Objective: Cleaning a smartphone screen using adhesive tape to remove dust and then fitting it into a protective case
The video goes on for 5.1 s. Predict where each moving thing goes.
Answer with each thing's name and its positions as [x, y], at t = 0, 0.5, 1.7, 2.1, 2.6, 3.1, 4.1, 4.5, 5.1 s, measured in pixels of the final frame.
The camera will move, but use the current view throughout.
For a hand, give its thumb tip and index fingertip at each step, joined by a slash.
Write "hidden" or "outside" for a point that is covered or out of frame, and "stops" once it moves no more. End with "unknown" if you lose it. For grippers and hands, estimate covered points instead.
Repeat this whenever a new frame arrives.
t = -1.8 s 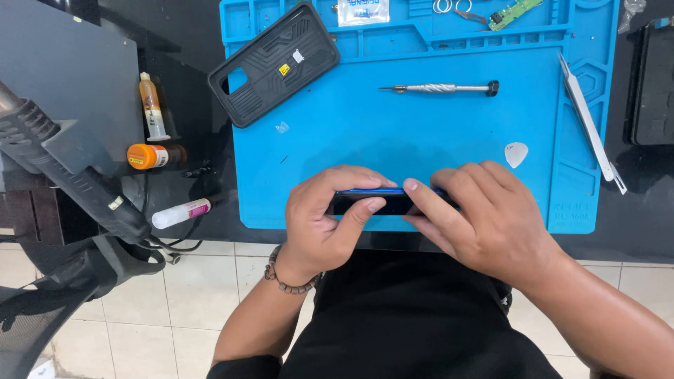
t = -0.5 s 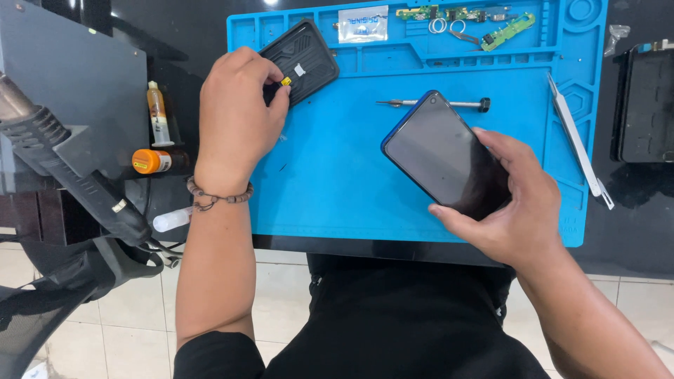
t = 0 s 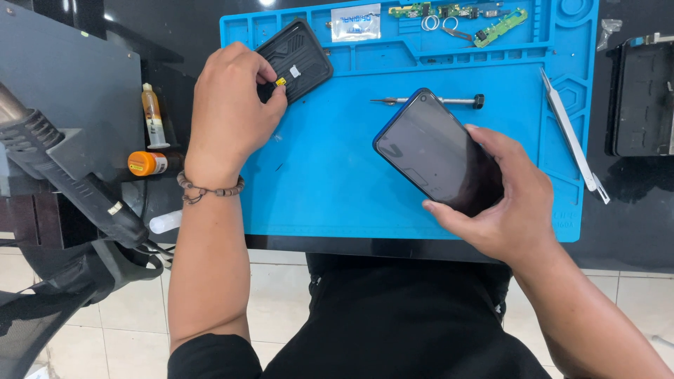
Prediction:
blue Vivo smartphone: [442, 155] [444, 153] [444, 139] [451, 135] [451, 138] [446, 140] [432, 156] [425, 166] [436, 195]
SIM tray with yellow and white cards: [288, 77] [288, 77] [284, 75] [356, 135] [382, 142] [380, 141] [377, 169] hidden hidden
left hand: [279, 87]/[270, 81] [281, 86]/[269, 83] [276, 85]/[273, 79] [349, 143]/[344, 136] [369, 153]/[363, 151] [372, 151]/[365, 151] [365, 175]/[368, 139] [370, 172]/[370, 141] [411, 229]/[396, 191]
right hand: [430, 204]/[473, 131] [432, 202]/[476, 129] [428, 191]/[490, 119] [434, 189]/[487, 116] [434, 189]/[483, 118] [430, 192]/[481, 118] [431, 215]/[469, 133] [422, 230]/[460, 141] [419, 233]/[471, 173]

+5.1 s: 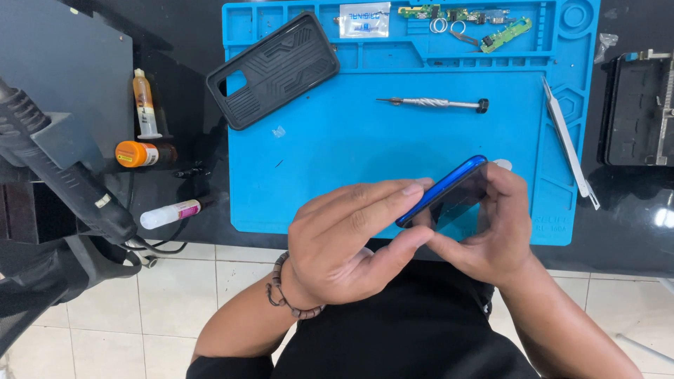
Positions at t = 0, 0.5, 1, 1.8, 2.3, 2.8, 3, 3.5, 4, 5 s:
blue Vivo smartphone: [448, 197] [442, 224] [447, 237] [458, 251] [438, 232] [434, 219] [442, 218] [448, 218] [457, 217] [433, 228]
left hand: [428, 231]/[419, 192] [435, 254]/[429, 213] [437, 260]/[440, 223] [434, 260]/[451, 242] [423, 242]/[429, 225] [390, 222]/[407, 202] [405, 219]/[412, 204] [405, 226]/[424, 200] [425, 261]/[431, 221] [394, 187]/[392, 149]
right hand: [422, 234]/[478, 177] [445, 239]/[454, 213] [442, 252]/[451, 226] [446, 249]/[451, 222] [445, 232]/[447, 208] [463, 229]/[468, 193] [468, 227]/[473, 191] [474, 227]/[475, 192] [475, 229]/[459, 193] [449, 213]/[422, 204]

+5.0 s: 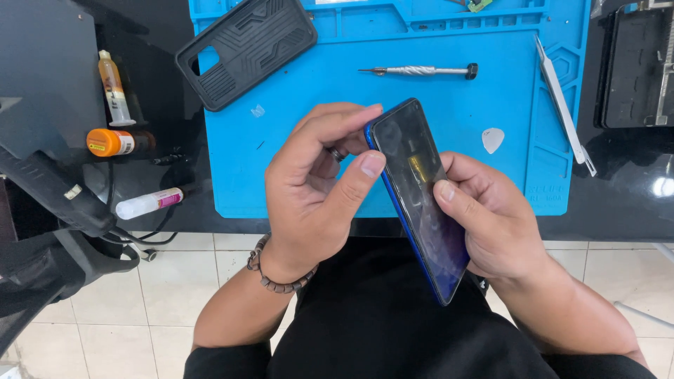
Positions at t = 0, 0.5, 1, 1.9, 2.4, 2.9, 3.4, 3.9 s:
blue Vivo smartphone: [421, 200] [410, 185] [381, 174] [402, 228] [396, 197] [404, 153] [447, 86] [426, 94]
left hand: [376, 157]/[373, 115] [404, 189]/[369, 101] [322, 176]/[282, 136] [393, 243]/[385, 224] [382, 204]/[379, 186] [343, 132]/[345, 86] [404, 126]/[415, 57] [405, 126]/outside
right hand: [439, 185]/[412, 177] [434, 179]/[420, 173] [425, 213]/[427, 170] [465, 246]/[438, 214] [417, 211]/[421, 187] [441, 169]/[441, 120] [516, 115]/[506, 95] [459, 157]/[451, 136]

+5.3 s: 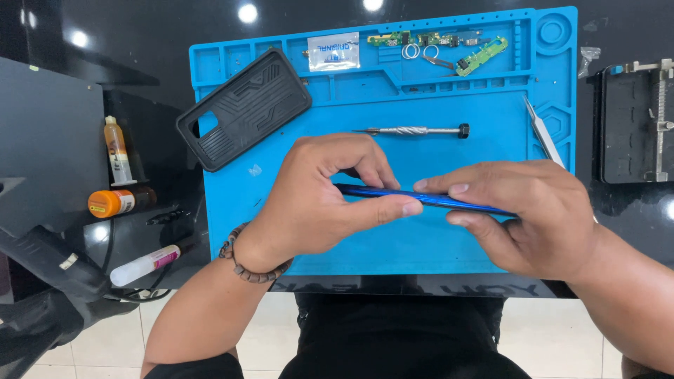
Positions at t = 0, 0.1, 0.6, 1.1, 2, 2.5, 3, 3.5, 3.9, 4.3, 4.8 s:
blue Vivo smartphone: [427, 199] [427, 202] [423, 211] [428, 214] [422, 218] [418, 221] [424, 220] [427, 215] [430, 218] [433, 225] [436, 227]
left hand: [419, 207]/[376, 202] [425, 212]/[373, 198] [419, 216]/[412, 207] [424, 220]/[419, 208] [394, 221]/[405, 215] [392, 225]/[390, 219] [413, 224]/[398, 218] [409, 218]/[416, 214] [427, 227]/[411, 221] [439, 236]/[407, 226] [442, 240]/[415, 227]
right hand: [452, 221]/[456, 193] [448, 224]/[453, 197] [448, 234]/[452, 207] [454, 236]/[457, 211] [454, 243]/[457, 218] [447, 248]/[447, 225] [451, 246]/[453, 222] [461, 240]/[468, 213] [458, 243]/[460, 220] [463, 248]/[458, 228] [473, 253]/[468, 233]

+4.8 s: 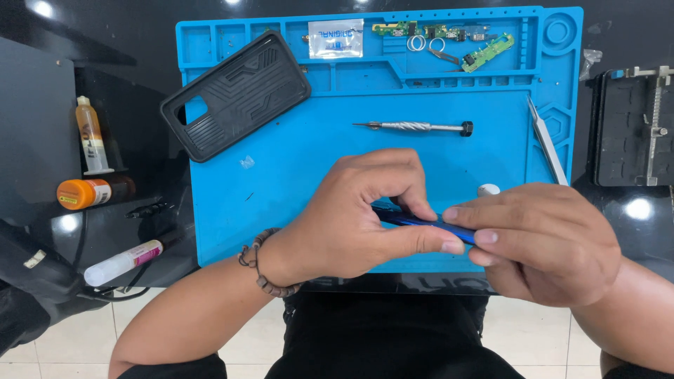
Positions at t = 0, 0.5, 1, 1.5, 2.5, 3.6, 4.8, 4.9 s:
blue Vivo smartphone: [447, 228] [523, 198] [497, 210] [508, 207] [501, 212] [452, 224] [461, 222] [465, 226]
left hand: [458, 243]/[428, 229] [402, 198]/[438, 179] [428, 214]/[415, 211] [390, 202]/[433, 193] [393, 208]/[429, 192] [427, 227]/[452, 217] [435, 232]/[456, 220] [449, 235]/[447, 232]
right hand: [479, 254]/[478, 235] [623, 211]/[621, 180] [559, 207]/[558, 182] [613, 235]/[613, 204] [595, 247]/[603, 212] [488, 240]/[491, 218] [487, 234]/[493, 204] [477, 238]/[479, 206]

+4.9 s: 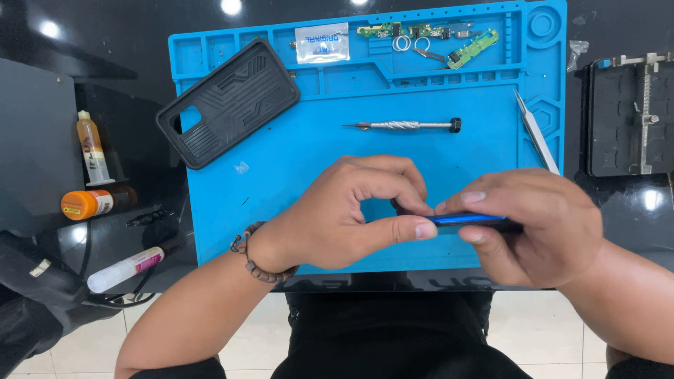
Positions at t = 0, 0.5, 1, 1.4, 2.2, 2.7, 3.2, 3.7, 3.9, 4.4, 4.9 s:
blue Vivo smartphone: [451, 221] [459, 218] [477, 177] [442, 205] [423, 216] [431, 206] [434, 215] [419, 207] [409, 193] [391, 166] [467, 156]
left hand: [433, 229]/[433, 227] [427, 223]/[441, 215] [416, 205]/[423, 184] [407, 219]/[428, 185] [397, 222]/[424, 203] [408, 219]/[428, 197] [420, 225]/[418, 220] [433, 223]/[423, 204] [369, 182]/[372, 164] [281, 170]/[302, 135] [383, 174]/[379, 170]
right hand: [465, 232]/[464, 200] [472, 220]/[518, 142] [485, 188]/[468, 165] [452, 219]/[450, 179] [438, 227]/[432, 188] [443, 224]/[436, 178] [435, 230]/[430, 186] [423, 239]/[431, 175] [536, 137]/[558, 101] [450, 219]/[442, 133] [519, 161]/[524, 132]

